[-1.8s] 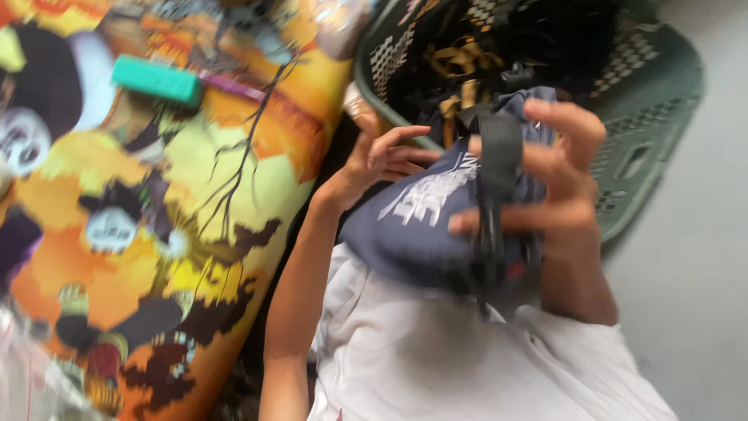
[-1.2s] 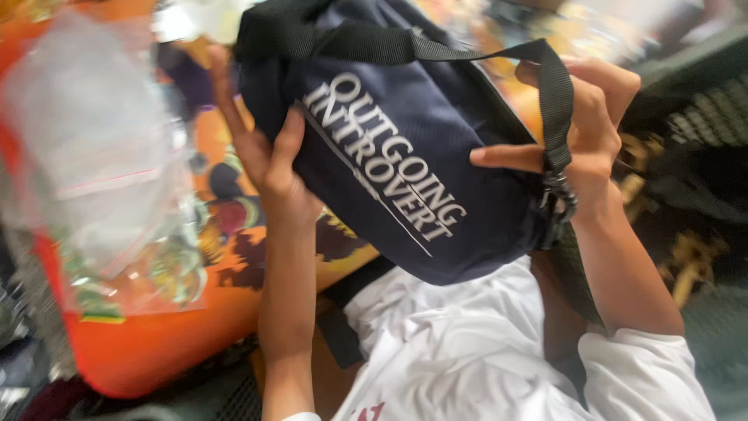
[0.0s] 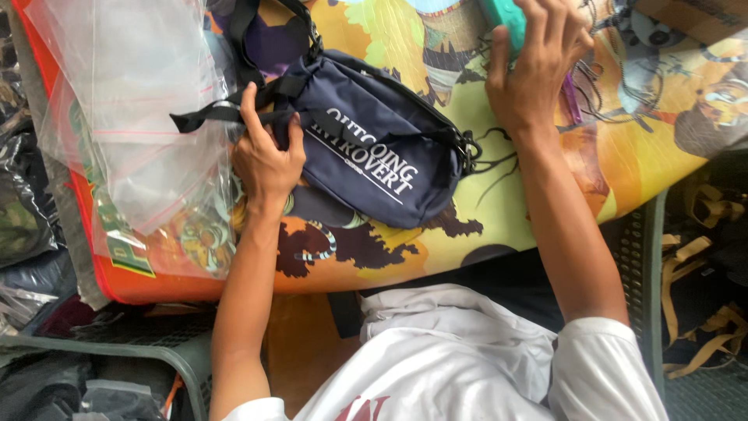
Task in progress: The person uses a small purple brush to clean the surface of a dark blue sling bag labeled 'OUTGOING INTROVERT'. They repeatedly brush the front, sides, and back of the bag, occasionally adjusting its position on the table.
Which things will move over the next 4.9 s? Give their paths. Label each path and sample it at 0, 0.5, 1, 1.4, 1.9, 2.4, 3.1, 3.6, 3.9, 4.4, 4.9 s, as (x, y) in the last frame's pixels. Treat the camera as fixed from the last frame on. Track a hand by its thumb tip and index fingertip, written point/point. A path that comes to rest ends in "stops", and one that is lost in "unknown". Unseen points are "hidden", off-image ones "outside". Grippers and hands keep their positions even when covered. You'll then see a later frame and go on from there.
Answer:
dark blue sling bag: (372, 143) (371, 148) (372, 139) (376, 136) (376, 145) (375, 141) (371, 91) (370, 105) stops
small purple toothbrush: (572, 96) (572, 96) (552, 22) (554, 7) (541, 6) (485, 93) (425, 135) (394, 148) (398, 126) (394, 137) (384, 148)
black shoulder strap: (251, 70) (251, 70) (251, 70) (251, 70) (251, 70) (251, 70) (242, 70) (237, 84) stops
left hand: (293, 115)/(249, 84) (317, 144)/(311, 123) (373, 90)/(368, 66) (372, 84)/(367, 67) (365, 87)/(365, 71) (352, 89)/(359, 71) (367, 99)/(310, 31) (317, 62)/(316, 59) (329, 68)/(314, 68) stops
right hand: (501, 27)/(517, 0) (552, 53)/(565, 33) (554, 36)/(555, 17) (568, 25)/(566, 10) (541, 21)/(547, 15) (482, 95)/(477, 93) (439, 160)/(427, 135) (423, 165)/(413, 167) (426, 160)/(407, 144) (428, 170)/(421, 179) (413, 173)/(389, 148)

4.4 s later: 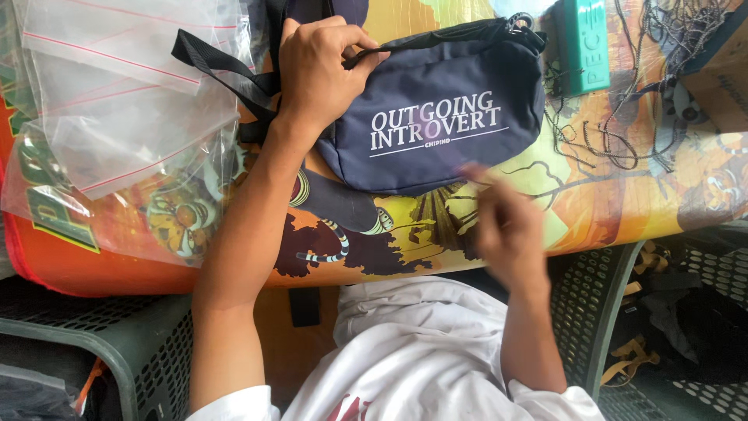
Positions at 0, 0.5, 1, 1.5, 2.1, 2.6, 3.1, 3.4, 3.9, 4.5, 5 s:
dark blue sling bag: (432, 110) (433, 110) (433, 110) (443, 116) (448, 117) (447, 120) (443, 125) (446, 126) (477, 111) (477, 111) (470, 98)
small purple toothbrush: (450, 154) (437, 164) (400, 155) (437, 128) (497, 123) (487, 125) (497, 97) (477, 129) (545, 103) (496, 125) hidden
black shoulder strap: (267, 47) (267, 42) (277, 31) (282, 23) (305, 11) (305, 11) (305, 11) (305, 11) (299, 13) (299, 9) outside
left hand: (390, 52)/(375, 53) (388, 54)/(380, 52) (388, 55)/(382, 51) (378, 55)/(363, 20) (416, 66)/(400, 63) (409, 102)/(399, 73) (400, 84)/(392, 84) (378, 52)/(367, 64) (352, 117)/(365, 89) (378, 107)/(363, 60) (386, 74)/(351, 37)
right hand: (484, 201)/(477, 210) (464, 200)/(449, 168) (434, 191)/(416, 161) (469, 178)/(452, 142) (514, 165)/(509, 135) (501, 163)/(495, 125) (516, 133)/(508, 105) (507, 171)/(495, 135) (552, 131)/(550, 113) (442, 123)/(428, 93) (387, 48)/(379, 29)

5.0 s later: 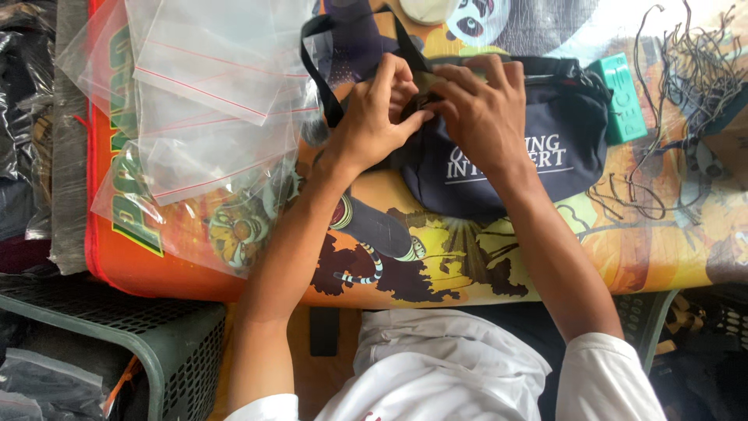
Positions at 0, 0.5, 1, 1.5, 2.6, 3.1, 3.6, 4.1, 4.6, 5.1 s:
dark blue sling bag: (505, 140) (508, 136) (511, 137) (518, 138) (521, 144) (516, 145) (498, 158) (452, 171) stops
black shoulder strap: (368, 47) (379, 41) (386, 44) (401, 34) (411, 33) (473, 40) (469, 55) (469, 55) (474, 60) (483, 64)
left hand: (432, 116)/(407, 86) (418, 97)/(421, 79) (417, 100)/(421, 83) (433, 93)/(431, 98) (439, 105)/(427, 102) (440, 106)/(436, 87) (426, 114)/(420, 106) (469, 96)/(520, 73) (507, 99)/(521, 90) (510, 102)/(529, 93)
right hand: (433, 96)/(428, 81) (442, 82)/(428, 59) (439, 87)/(443, 74) (445, 83)/(445, 73) (442, 79)/(433, 60) (562, 13)/(573, 12) (577, 126)/(595, 101) (533, 125)/(545, 107) (538, 124)/(547, 105) (541, 125)/(547, 106)

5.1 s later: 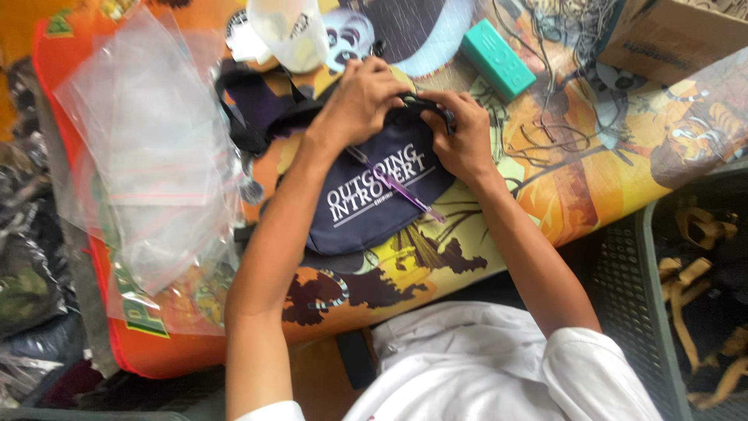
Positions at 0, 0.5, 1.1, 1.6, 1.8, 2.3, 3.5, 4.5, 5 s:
dark blue sling bag: (376, 178) (371, 182) (372, 188) (375, 187) (374, 185) (374, 182) (369, 173) (393, 186) (394, 181)
small purple toothbrush: (395, 185) (395, 185) (395, 185) (395, 185) (395, 185) (395, 185) (389, 186) (420, 165) (405, 170)
left hand: (400, 104)/(411, 90) (406, 91)/(408, 82) (423, 98)/(426, 79) (418, 107)/(419, 90) (414, 107)/(419, 94) (401, 109)/(418, 102) (325, 124)/(306, 93) (374, 162)/(368, 153) (370, 163)/(360, 152)
right hand: (427, 113)/(420, 97) (416, 115)/(424, 98) (429, 104)/(438, 96) (423, 111)/(427, 99) (423, 117)/(427, 102) (421, 121)/(426, 109) (385, 206)/(410, 179) (453, 181)/(439, 174) (441, 182)/(429, 178)

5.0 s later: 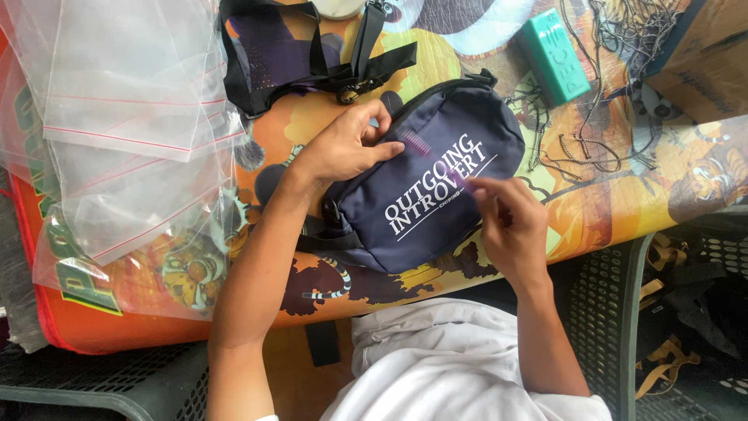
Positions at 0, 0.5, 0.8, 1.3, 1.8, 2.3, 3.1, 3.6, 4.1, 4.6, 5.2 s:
dark blue sling bag: (428, 178) (428, 180) (424, 182) (430, 181) (438, 161) (441, 156) (433, 154) (433, 150) (430, 152) (440, 141) (448, 137)
small purple toothbrush: (450, 170) (469, 152) (484, 142) (481, 149) (501, 121) (480, 141) (403, 175) (446, 145) (442, 142) (453, 131) (468, 117)
left hand: (395, 149)/(385, 134) (401, 152)/(399, 117) (411, 163)/(418, 113) (401, 161)/(409, 104) (377, 152)/(379, 125) (386, 175)/(376, 115) (363, 135)/(369, 116) (355, 161)/(368, 120) (332, 154)/(337, 112) (347, 133)/(343, 132) (335, 169)/(334, 171)
right hand: (481, 188)/(468, 182) (495, 172)/(483, 164) (516, 170)/(502, 161) (511, 177)/(495, 164) (527, 143)/(518, 134) (510, 167)/(501, 157) (439, 186)/(424, 181) (474, 170)/(463, 161) (472, 170)/(460, 160) (479, 158)/(475, 155) (489, 144)/(491, 144)

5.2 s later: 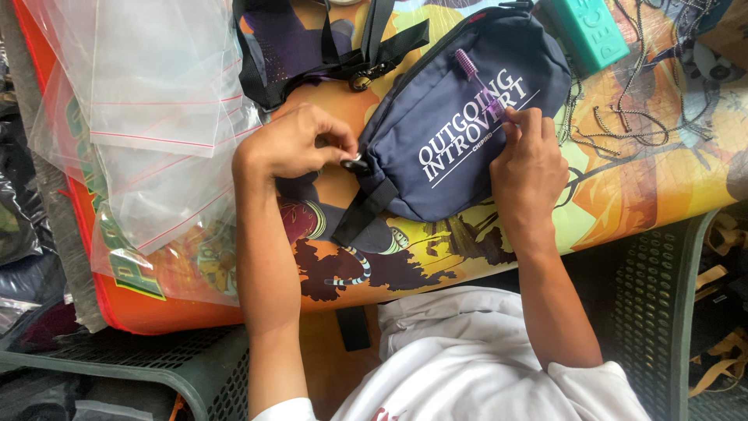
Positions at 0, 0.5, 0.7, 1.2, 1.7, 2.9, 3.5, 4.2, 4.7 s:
dark blue sling bag: (467, 117) (462, 113) (462, 115) (462, 123) (469, 123) (462, 139) stops
small purple toothbrush: (487, 94) (458, 128) (461, 129) (458, 133) (467, 131) (468, 120) (485, 86) (511, 87) (544, 103)
left hand: (351, 156)/(350, 159) (408, 123)/(390, 94) (413, 119)/(386, 92) (418, 136)/(380, 116) (420, 124)/(426, 92) (423, 159)/(396, 144) (424, 163)/(394, 145) (424, 160)/(397, 142) (428, 159)/(408, 128)
right hand: (512, 121)/(515, 121) (493, 146)/(482, 140) (493, 151)/(487, 143) (490, 153)/(483, 149) (507, 156)/(491, 146) (502, 127)/(503, 127) (519, 93)/(528, 91) (540, 105)/(554, 115) (573, 125)/(598, 146)

